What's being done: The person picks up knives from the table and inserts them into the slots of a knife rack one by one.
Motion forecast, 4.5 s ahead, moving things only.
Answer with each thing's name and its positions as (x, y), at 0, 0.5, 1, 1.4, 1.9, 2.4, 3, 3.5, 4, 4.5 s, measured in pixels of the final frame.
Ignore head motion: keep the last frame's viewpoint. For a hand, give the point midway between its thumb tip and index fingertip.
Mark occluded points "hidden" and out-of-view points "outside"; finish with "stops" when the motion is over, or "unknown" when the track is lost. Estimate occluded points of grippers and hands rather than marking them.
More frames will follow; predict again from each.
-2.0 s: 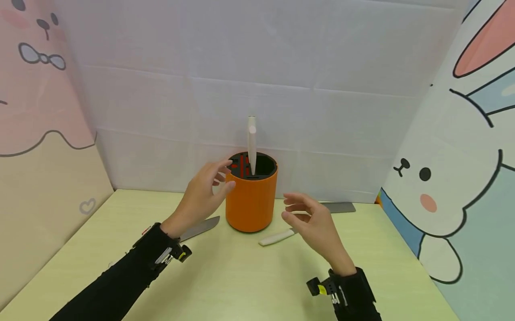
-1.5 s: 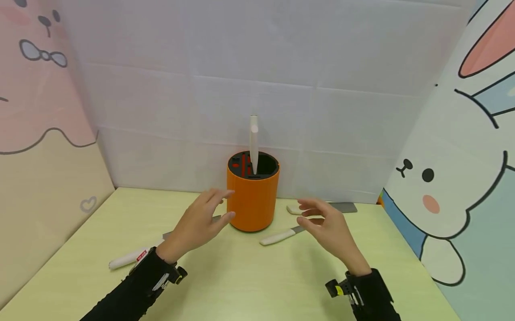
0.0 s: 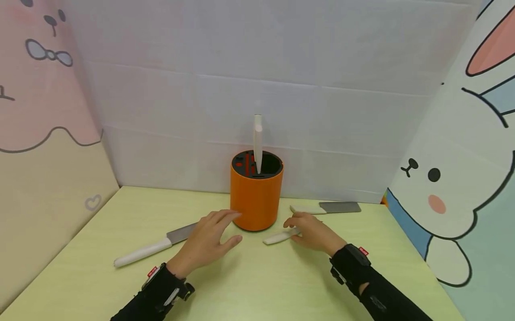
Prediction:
small white-handled paring knife: (289, 235) (287, 235) (287, 237) (286, 233) (283, 223) (280, 217) (276, 209) (270, 206) stops
left hand: (240, 226) (240, 225) (239, 225) (239, 226) (239, 226) (240, 226) (240, 226) (239, 225) (241, 225) (244, 214)
right hand: (287, 233) (284, 236) (284, 239) (285, 234) (281, 226) (278, 221) (274, 212) (269, 207) stops

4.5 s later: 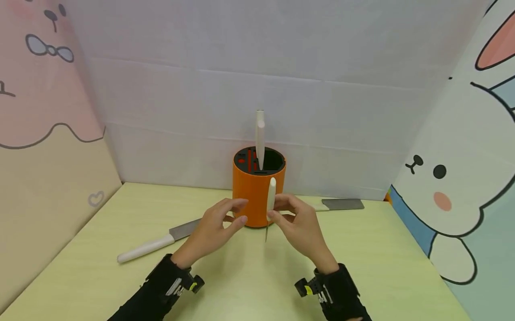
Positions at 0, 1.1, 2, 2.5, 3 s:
small white-handled paring knife: (270, 207) (270, 206) (267, 200) (262, 166) (262, 132)
left hand: (246, 211) (274, 188) (271, 181) (264, 142) (266, 106)

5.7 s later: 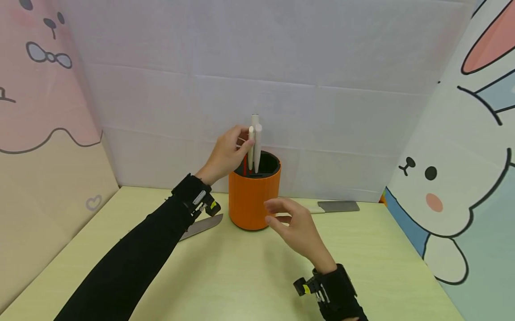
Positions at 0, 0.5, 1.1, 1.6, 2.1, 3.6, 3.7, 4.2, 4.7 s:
left hand: (253, 137) (250, 137) (247, 144) (242, 174) (241, 210) (235, 229) stops
right hand: (265, 212) (265, 212) (268, 211) (288, 208) (303, 214) (313, 213) (313, 213) (309, 210) (307, 213)

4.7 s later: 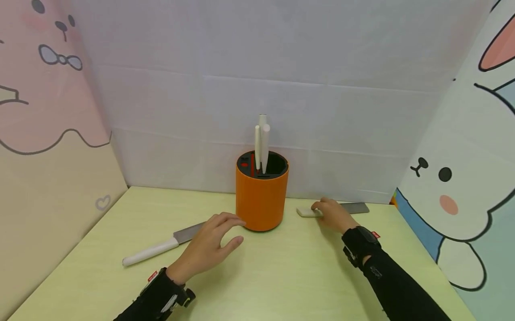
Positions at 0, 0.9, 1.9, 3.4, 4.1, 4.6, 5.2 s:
white-handled small cleaver: (332, 210) (335, 214) (324, 204) (279, 212) (270, 215) (276, 211) (277, 212)
left hand: (243, 232) (243, 232) (244, 232) (243, 231) (243, 231) (243, 228) (260, 198)
right hand: (315, 214) (318, 219) (317, 201) (286, 201) (281, 203) stops

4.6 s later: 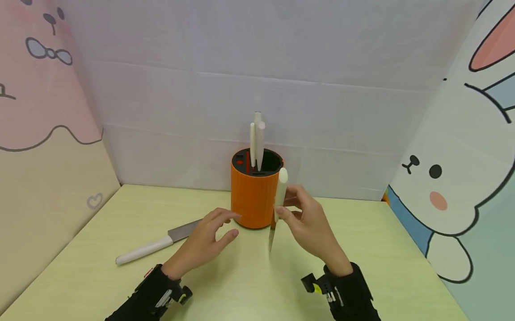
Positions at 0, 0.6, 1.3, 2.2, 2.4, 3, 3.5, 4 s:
white-handled small cleaver: (276, 211) (276, 211) (277, 210) (278, 210) (278, 210) (276, 209) (262, 184) (256, 153)
left hand: (239, 225) (256, 196) (282, 181) (286, 183) (286, 182) (281, 177) (266, 150) (262, 115)

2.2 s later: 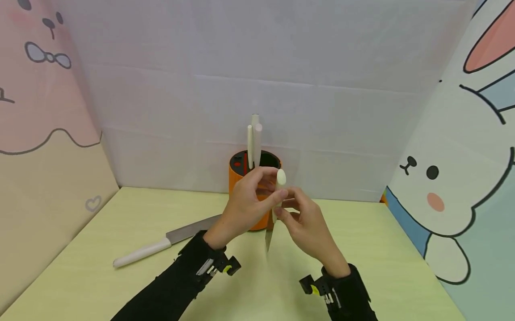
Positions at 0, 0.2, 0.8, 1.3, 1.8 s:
white-handled small cleaver: (274, 211) (274, 211) (272, 210) (258, 186) (252, 154)
left hand: (282, 184) (282, 183) (277, 178) (262, 151) (258, 116)

